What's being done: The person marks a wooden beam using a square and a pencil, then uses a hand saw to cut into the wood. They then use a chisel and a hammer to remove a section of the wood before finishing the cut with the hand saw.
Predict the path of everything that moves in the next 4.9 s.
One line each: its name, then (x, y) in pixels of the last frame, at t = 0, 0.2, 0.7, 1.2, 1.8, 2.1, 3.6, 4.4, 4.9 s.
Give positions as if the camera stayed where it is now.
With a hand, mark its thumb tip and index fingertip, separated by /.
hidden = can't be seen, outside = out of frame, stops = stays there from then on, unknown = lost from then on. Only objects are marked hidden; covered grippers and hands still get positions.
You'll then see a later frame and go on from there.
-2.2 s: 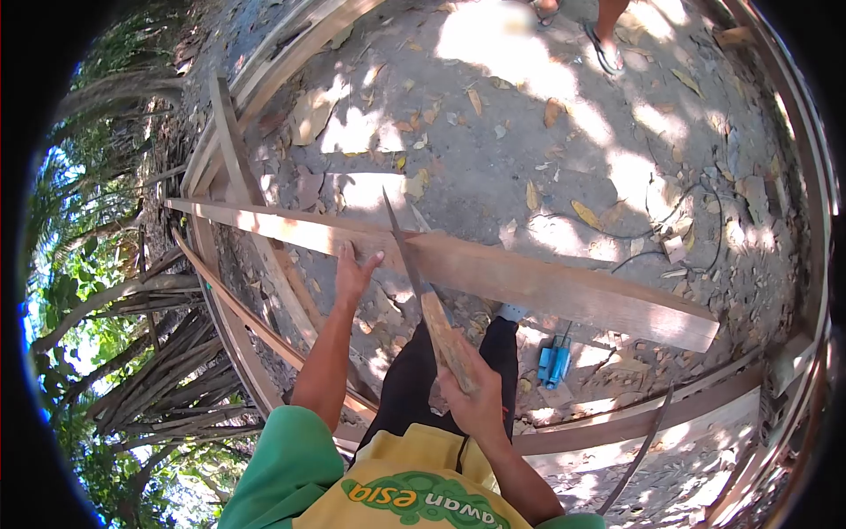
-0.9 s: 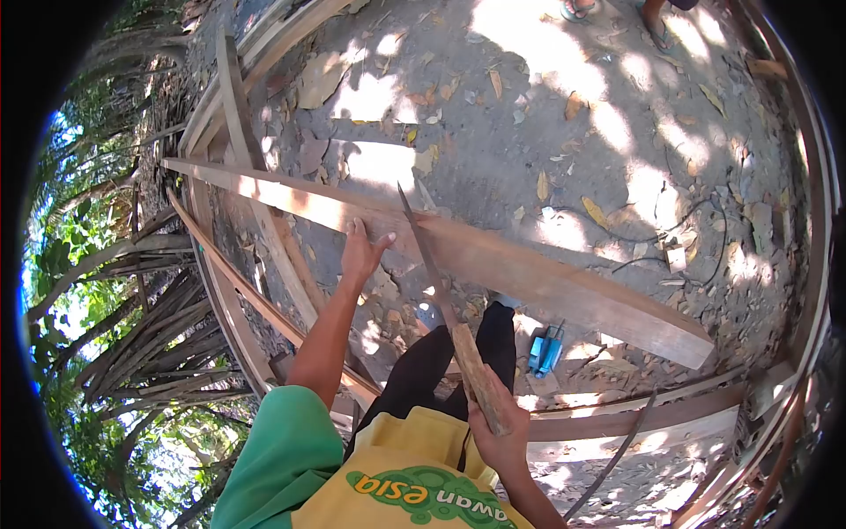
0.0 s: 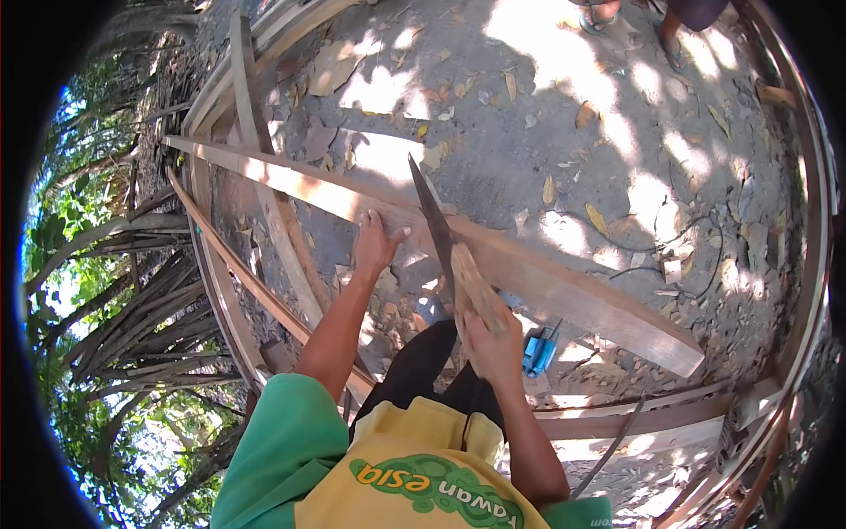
hand saw with wooden handle: (452, 258) (469, 290) (464, 301) (465, 309) (443, 258) (464, 329) hidden hidden hidden
long wooden beam: (403, 222) (403, 222) (403, 222) (403, 222) (403, 222) (403, 222) (391, 204) (384, 197) (330, 174)
left hand: (407, 229)/(371, 209) (408, 231)/(370, 211) (408, 231)/(369, 211) (410, 232)/(369, 213) (409, 231)/(369, 211) (408, 230)/(368, 210) (551, 305)/(575, 269) (522, 274)/(539, 247) (370, 213)/(384, 177)
right hand: (470, 318)/(476, 289) (486, 351)/(494, 318) (483, 369)/(491, 337) (484, 379)/(493, 344) (466, 333)/(475, 302) (482, 396)/(493, 363) unknown

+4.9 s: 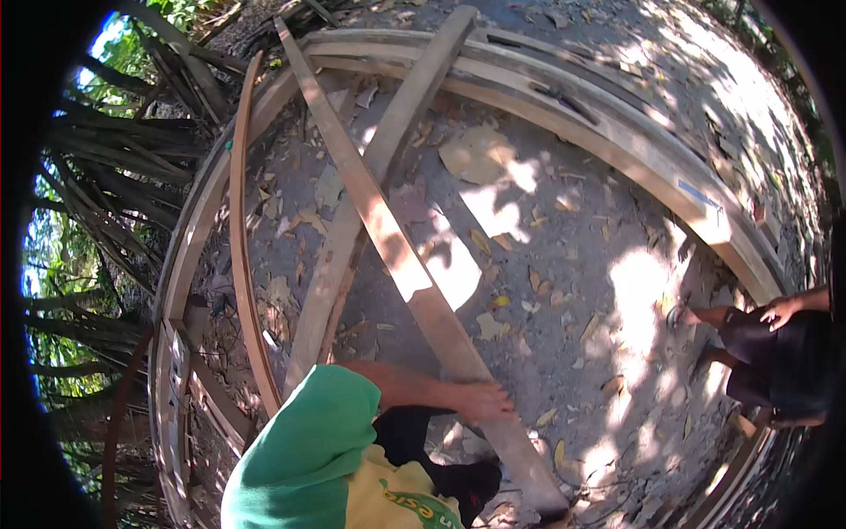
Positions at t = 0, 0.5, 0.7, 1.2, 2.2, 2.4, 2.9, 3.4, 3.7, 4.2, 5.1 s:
hand saw with wooden handle: hidden (580, 522) (563, 459) (431, 398) (427, 376) (423, 376) (438, 309) (435, 314) (430, 367) (430, 351) (433, 308)
long wooden beam: (432, 311) (433, 313) (427, 307) (414, 284) (413, 278) stops
left hand: (472, 425)/(511, 416) (470, 417)/(503, 396) (437, 380)/(446, 346) (391, 241)/(359, 238) (413, 239)/(377, 241) (413, 237)/(373, 239) (414, 241)/(371, 237) (415, 240)/(376, 239) (415, 241)/(371, 236) stops

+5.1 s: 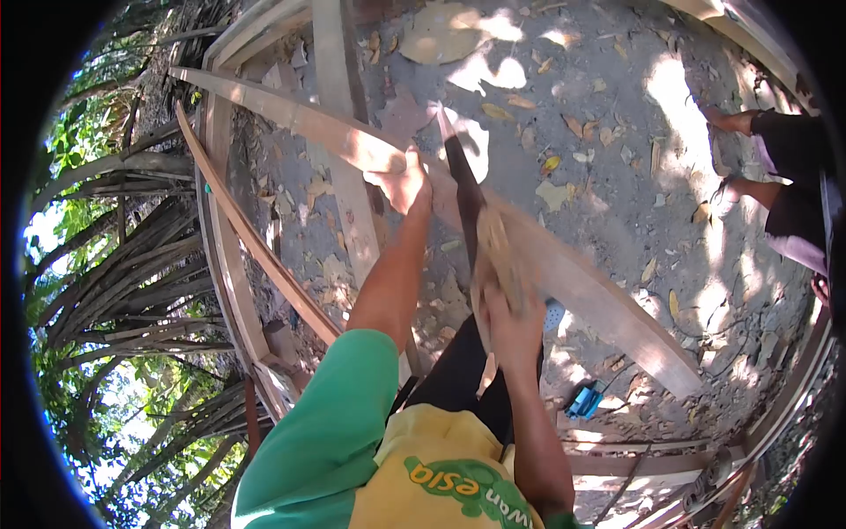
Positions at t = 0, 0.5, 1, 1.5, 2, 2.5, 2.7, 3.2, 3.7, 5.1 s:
hand saw with wooden handle: (476, 218) (473, 195) (476, 188) (474, 189) (468, 204) (476, 228) (503, 301) (466, 220) (465, 211) (504, 326)
right hand: (494, 303)/(499, 284) (494, 274)/(496, 259) (499, 253)/(501, 254) (498, 255)/(496, 249) (489, 264)/(490, 267) (495, 324)/(503, 312) (518, 391)/(524, 374) (491, 290)/(490, 296) (492, 286)/(492, 290) (515, 400)/(520, 384)

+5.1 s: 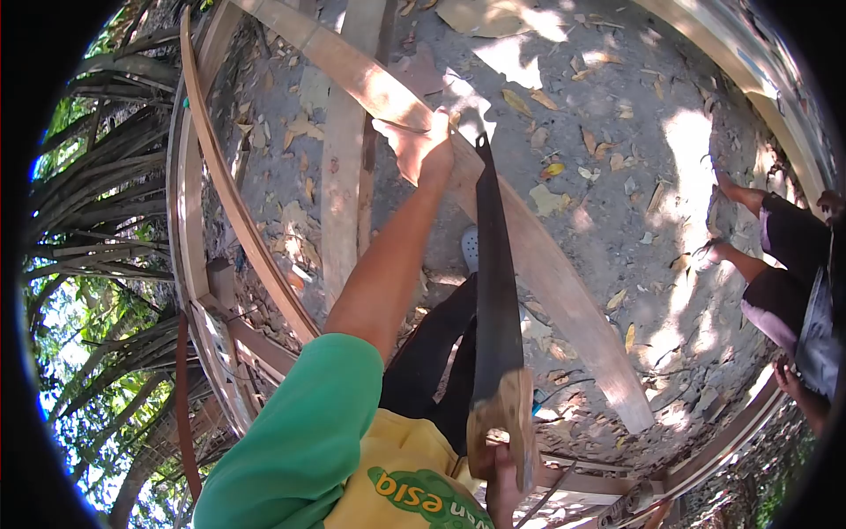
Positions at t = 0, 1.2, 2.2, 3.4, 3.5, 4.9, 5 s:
hand saw with wooden handle: (500, 337) (489, 302) (499, 206) (515, 216) (516, 216) (540, 241) (540, 240)
right hand: (500, 422)/(503, 403) (490, 385)/(493, 367) (505, 288)/(497, 290) (545, 239)/(535, 238) (557, 227)/(543, 231) (650, 278)/(603, 243) (651, 276)/(603, 242)

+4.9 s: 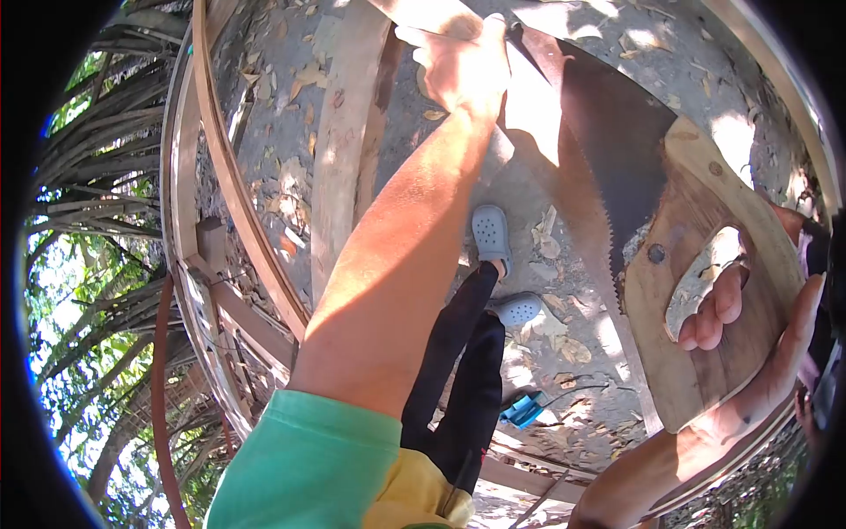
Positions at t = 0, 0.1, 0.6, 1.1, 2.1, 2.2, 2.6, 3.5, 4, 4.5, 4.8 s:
hand saw with wooden handle: (654, 198) (652, 198) (616, 223) (586, 167) (622, 102) (615, 90) (603, 101) (604, 145) (603, 107) (607, 106) (598, 229)
left hand: (501, 28)/(408, 38) (503, 27)/(406, 37) (512, 31)/(411, 34) (502, 23)/(402, 35) (501, 20)/(404, 20) (500, 26)/(403, 28) (503, 17)/(399, 21) (503, 19)/(404, 26) (501, 22)/(398, 29) stops
right hand: (810, 279)/(747, 216) (811, 275)/(746, 215) (703, 333)/(649, 332) (609, 297)/(591, 293) (638, 243)/(619, 254) (624, 192)/(607, 218) (607, 249)/(593, 247) (616, 281)/(598, 286) (621, 252)/(597, 263) (615, 237)/(594, 252) (609, 339)/(592, 332)

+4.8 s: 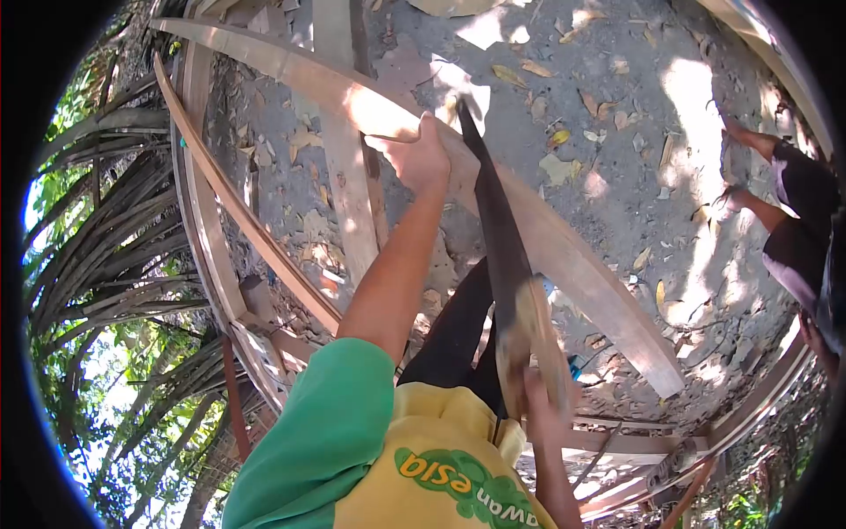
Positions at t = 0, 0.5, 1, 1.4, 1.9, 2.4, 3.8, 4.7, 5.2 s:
hand saw with wooden handle: (509, 264) (496, 190) (504, 231) (521, 237) (599, 375) (574, 429) (151, 133) (163, 178) (182, 164)
long wooden beam: (457, 164) (457, 164) (457, 164) (457, 164) (457, 164) (457, 164) (426, 130) (466, 104) (465, 93)
left hand: (431, 121)/(366, 144) (432, 117)/(369, 143) (432, 119)/(367, 143) (430, 115)/(371, 140) (406, 203)/(390, 194) (364, 380)/(346, 365) (251, 67)/(256, 39) (341, 101)/(366, 48) (341, 76)/(378, 34)
right hand: (521, 324)/(520, 319) (512, 281)/(508, 284) (521, 316)/(519, 302) (547, 333)/(543, 325) (566, 480)/(578, 456) (544, 467)/(545, 457) (130, 231)/(156, 208) (129, 259)/(152, 257) (134, 247)/(161, 245)

